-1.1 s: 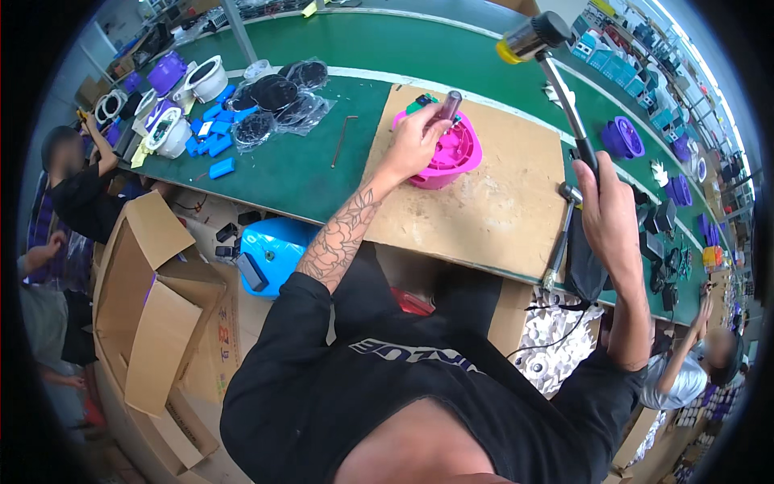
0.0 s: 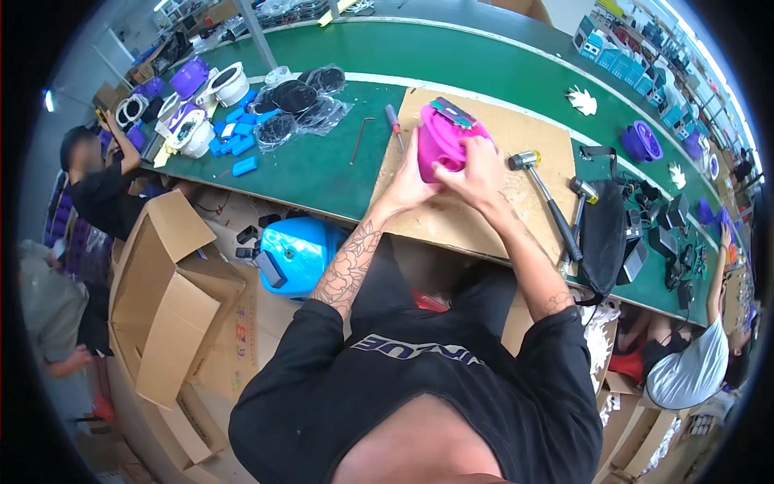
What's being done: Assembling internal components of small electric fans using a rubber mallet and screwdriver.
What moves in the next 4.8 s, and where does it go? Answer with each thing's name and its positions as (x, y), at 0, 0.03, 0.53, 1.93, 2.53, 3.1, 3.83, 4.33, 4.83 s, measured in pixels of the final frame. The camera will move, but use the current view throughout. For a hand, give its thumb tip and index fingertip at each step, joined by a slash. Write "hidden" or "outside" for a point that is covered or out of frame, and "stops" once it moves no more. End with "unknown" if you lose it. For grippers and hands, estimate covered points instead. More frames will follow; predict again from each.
pink fan housing: (450, 139) (449, 143) (474, 157) (499, 142) (494, 138) (475, 153) (487, 157) stops
long yellow and black mallet: (547, 200) (547, 200) (547, 200) (547, 200) (547, 200) (547, 200) (545, 190) (546, 189) (583, 129)
red screwdriver with translucent handle: (394, 125) (394, 125) (394, 125) (394, 125) (394, 125) (384, 119) (462, 107) (475, 121) (487, 123)
left hand: (452, 183)/(424, 124) (456, 183)/(424, 123) (476, 195)/(452, 129) (480, 164)/(453, 117) (453, 137)/(435, 108) (396, 123)/(380, 111) (468, 123)/(465, 92) (477, 139)/(479, 123) (487, 141)/(489, 126)
right hand: (437, 168)/(458, 143) (442, 166)/(462, 145) (469, 167)/(491, 155) (496, 158)/(494, 150) (488, 157)/(497, 143) (476, 187)/(488, 154) (547, 217)/(556, 210) (548, 216)/(554, 217) (582, 180)/(584, 184)

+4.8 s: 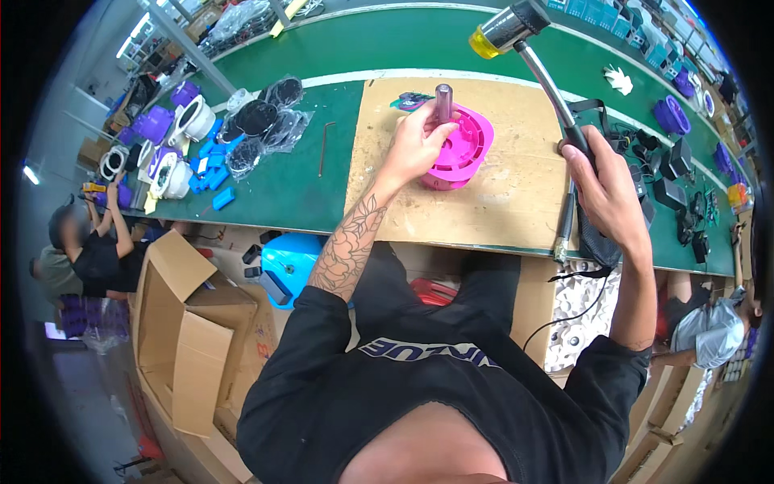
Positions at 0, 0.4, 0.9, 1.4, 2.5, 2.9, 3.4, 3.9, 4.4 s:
pink fan housing: (457, 143) (457, 143) (457, 143) (457, 143) (484, 142) (526, 130) (517, 105) (531, 33) (580, 66)
white fan impeller: hidden hidden hidden hidden (446, 150) (403, 147) (367, 161) (366, 151) (424, 59)
long yellow and black mallet: (551, 93) (576, 48) (515, 110) (537, 169) (536, 180) stops
red screwdriver with translucent handle: (444, 106) (451, 110) (451, 106) (349, 99) (412, 115) (441, 125) stops
left hand: (452, 125)/(451, 107) (458, 128)/(458, 111) (460, 126)/(460, 112) (368, 103)/(356, 89) (474, 190)/(429, 109) (427, 165)/(384, 114) (335, 166)/(364, 125) (325, 141)/(343, 113) (430, 66)/(402, 42)
right hand: (563, 152)/(567, 155) (587, 106)/(600, 111) (544, 155)/(564, 153) (547, 200)/(555, 182) (487, 150)/(488, 141) (525, 137)/(519, 134) (533, 103)/(525, 106) (535, 26)/(535, 34) (568, 85)/(572, 67)

